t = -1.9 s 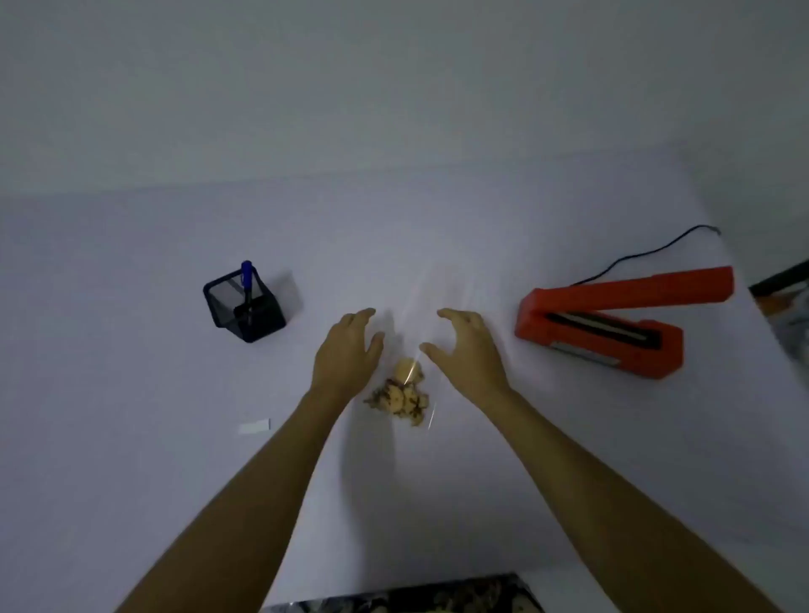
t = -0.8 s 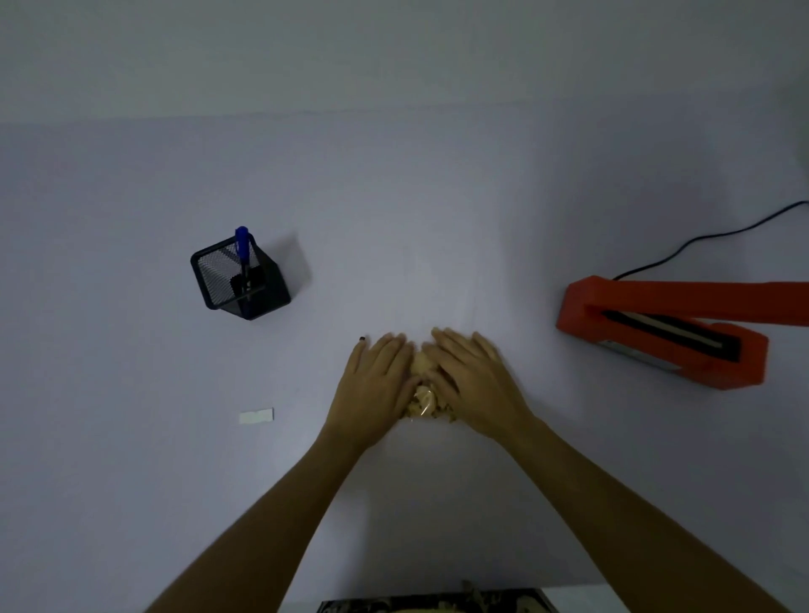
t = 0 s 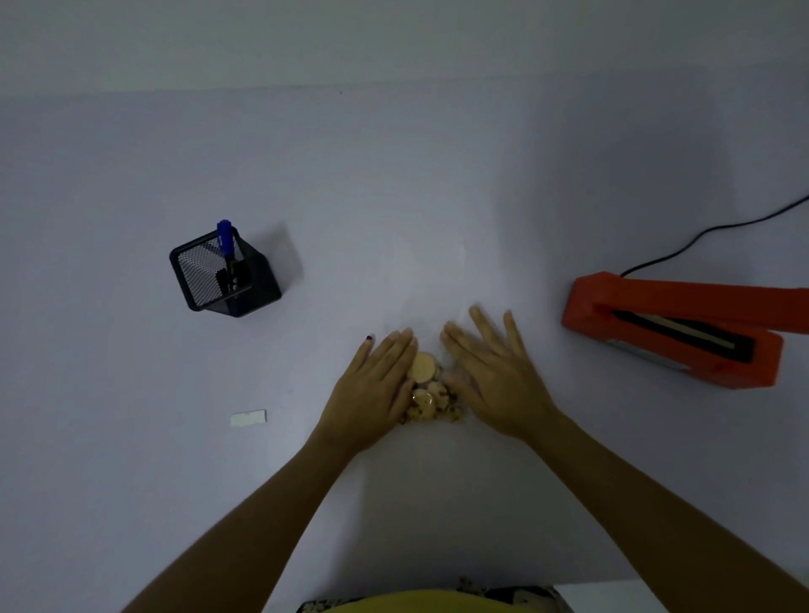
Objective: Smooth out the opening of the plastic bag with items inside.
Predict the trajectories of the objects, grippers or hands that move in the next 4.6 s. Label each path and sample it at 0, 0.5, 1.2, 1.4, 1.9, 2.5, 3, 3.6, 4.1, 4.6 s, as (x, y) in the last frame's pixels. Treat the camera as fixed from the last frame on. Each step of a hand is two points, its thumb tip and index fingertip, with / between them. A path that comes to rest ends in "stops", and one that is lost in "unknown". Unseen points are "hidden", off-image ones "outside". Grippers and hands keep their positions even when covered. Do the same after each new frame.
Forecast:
right hand: (449, 372)/(449, 335) (462, 354)/(463, 316) (429, 317)/(404, 272) (421, 326)/(389, 293) (414, 318)/(393, 279) (461, 302)/(473, 250) (462, 297)/(448, 265) (414, 295)/(391, 270) (403, 286)/(399, 250) (420, 309)/(431, 262)

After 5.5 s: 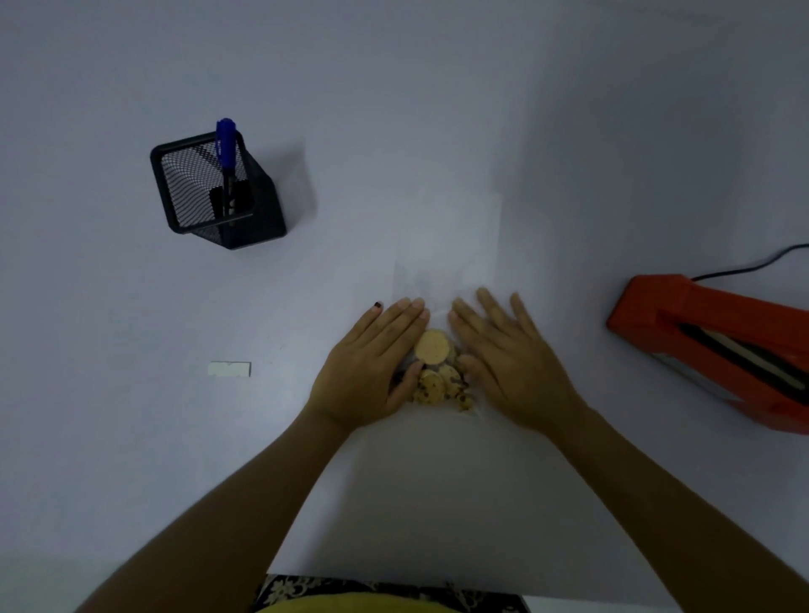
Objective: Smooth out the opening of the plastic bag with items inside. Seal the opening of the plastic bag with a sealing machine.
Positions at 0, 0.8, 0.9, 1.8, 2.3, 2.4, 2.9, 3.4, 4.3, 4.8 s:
clear plastic bag with wooden pieces: (442, 301) (443, 302) (442, 302) (444, 300) (442, 300) (439, 298) (482, 354) (607, 463) (683, 457) (688, 456)
left hand: (419, 355)/(420, 309) (421, 355)/(421, 310) (420, 356)/(420, 309) (420, 353)/(420, 307) (415, 354)/(419, 307) (420, 351)/(423, 306) (455, 324)/(462, 337) (575, 406)/(579, 426) (660, 393)/(661, 410) (669, 383)/(675, 408)
right hand: (462, 350)/(454, 311) (480, 310)/(484, 262) (451, 313)/(447, 262) (481, 290)/(504, 278) (478, 303)/(486, 285) (481, 312)/(475, 299) (521, 373)/(519, 354) (667, 469)/(636, 467) (752, 458)/(724, 454) (756, 455)/(730, 454)

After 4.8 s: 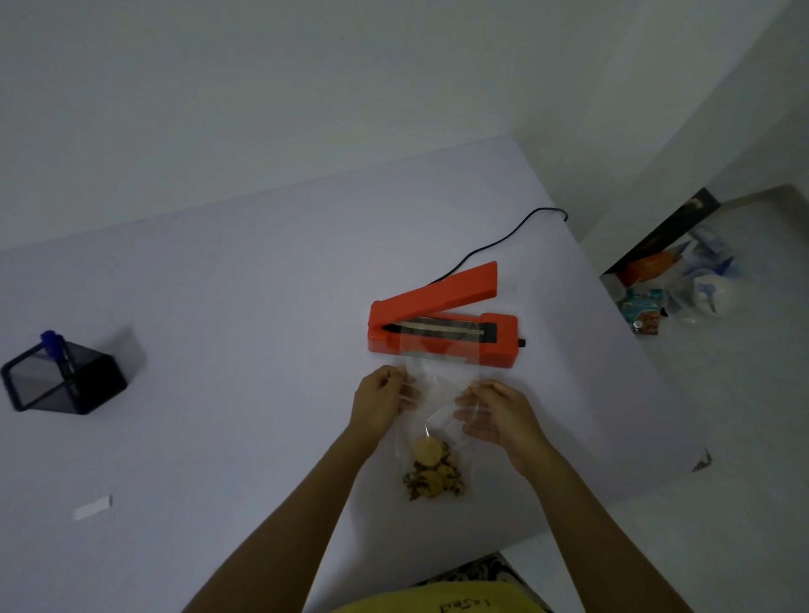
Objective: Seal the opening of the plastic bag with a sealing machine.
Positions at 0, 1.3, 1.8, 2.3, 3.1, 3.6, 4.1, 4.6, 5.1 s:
left hand: (397, 367)/(412, 381) (403, 362)/(415, 377) (402, 362)/(413, 380) (401, 362)/(412, 382) (421, 419)/(409, 400) (419, 438)/(411, 407) stops
right hand: (474, 388)/(464, 395) (478, 376)/(472, 385) (489, 266)/(494, 258) (515, 306)/(513, 308) (506, 322)/(535, 318) (509, 321)/(520, 341) stops

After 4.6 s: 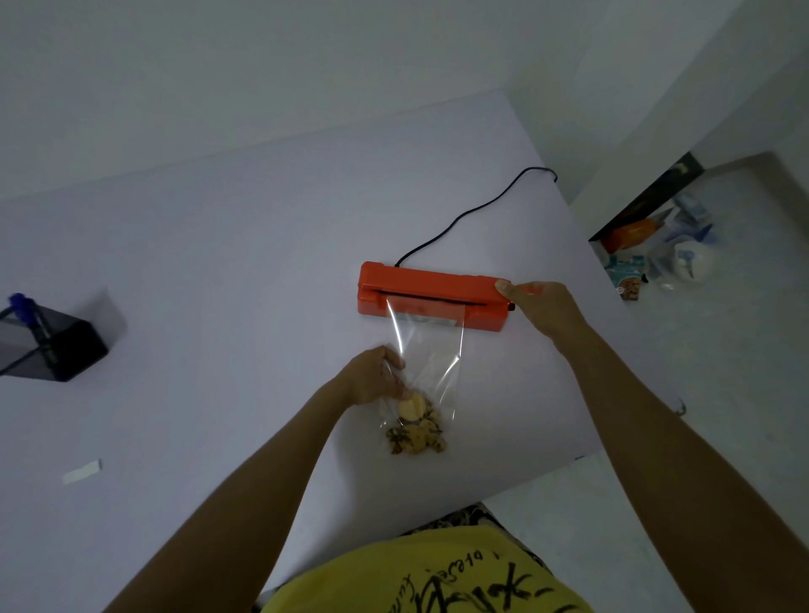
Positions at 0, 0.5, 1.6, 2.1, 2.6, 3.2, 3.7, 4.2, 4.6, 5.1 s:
clear plastic bag with wooden pieces: (422, 374) (422, 375) (416, 373) (416, 366) (417, 358) (410, 347) (400, 335) (401, 339) (382, 362) (269, 386)
orange heat sealer: (434, 296) (434, 296) (410, 293) (427, 293) (428, 292) (427, 291) (428, 291) stops
left hand: (411, 396)/(401, 369) (409, 396)/(401, 369) (410, 368)/(400, 371) (378, 305)/(364, 259) (373, 294)/(372, 259) (374, 297)/(371, 260) (376, 297)/(371, 259) (348, 323)/(336, 302) (359, 393)/(366, 386) (251, 407)/(248, 404)
right hand: (498, 278)/(511, 290) (499, 280)/(509, 294) (313, 203)/(284, 155) (454, 327)/(461, 335) (456, 317)/(454, 325) (444, 299)/(442, 315) (439, 296)/(437, 308) (447, 311)/(443, 306) (416, 332)/(414, 317) (306, 347)/(290, 336)

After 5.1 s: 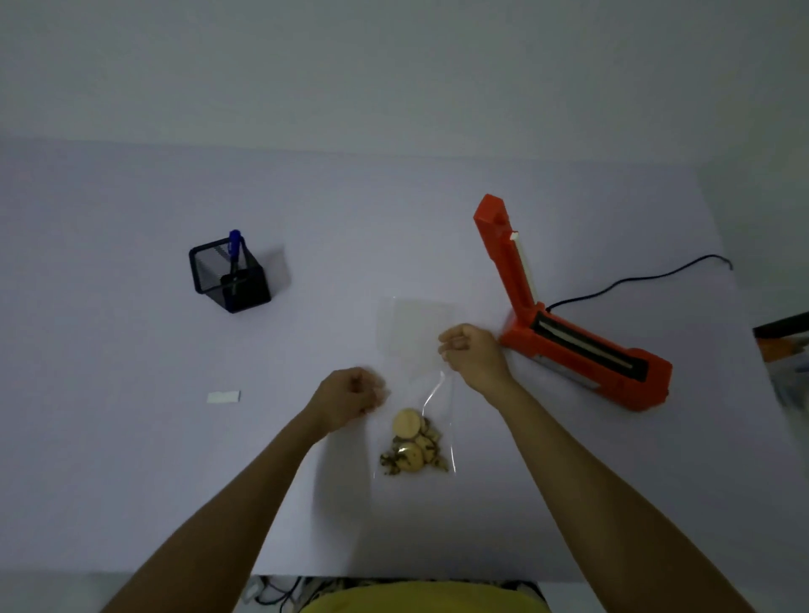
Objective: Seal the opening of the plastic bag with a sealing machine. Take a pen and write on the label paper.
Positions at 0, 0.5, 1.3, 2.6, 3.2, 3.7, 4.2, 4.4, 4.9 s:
clear plastic bag with wooden pieces: (417, 386) (400, 381) (383, 393) stops
blue marker pen: (234, 257) (234, 257) (234, 256) (222, 232) (241, 212) (267, 371) (254, 440) stops
left hand: (384, 397)/(381, 392) (368, 397)/(377, 363) (204, 282)/(180, 256) (138, 293)/(151, 301) outside/(14, 314) (173, 342)/(171, 338) (176, 358)/(182, 354) (205, 385)/(206, 385) (210, 391)/(213, 383)
right hand: (447, 358)/(440, 344) (423, 381)/(430, 352) (224, 243)/(240, 216) (149, 231)/(153, 275) (176, 194)/(179, 230) (219, 358)/(222, 367) (222, 424)/(227, 403) (227, 427)/(231, 401) (229, 431)/(234, 401)

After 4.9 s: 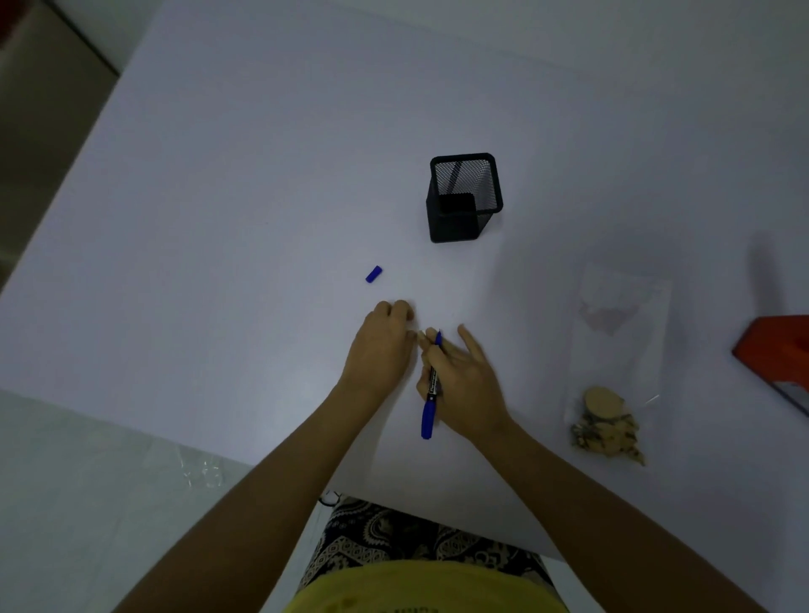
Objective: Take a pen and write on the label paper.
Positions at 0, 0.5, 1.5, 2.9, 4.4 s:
blue marker pen: (432, 386) (432, 386) (442, 344) (432, 326) (458, 311)
small white label paper: (416, 335) hidden hidden hidden (414, 313)
left hand: (406, 325)/(406, 315) (420, 327)/(415, 327) (415, 326)/(400, 291) (420, 324)/(417, 308) (409, 337)/(412, 317)
right hand: (423, 373)/(426, 341) (424, 374)/(431, 361) (420, 323)/(435, 332) (424, 319)/(425, 316) (424, 288)/(430, 307)

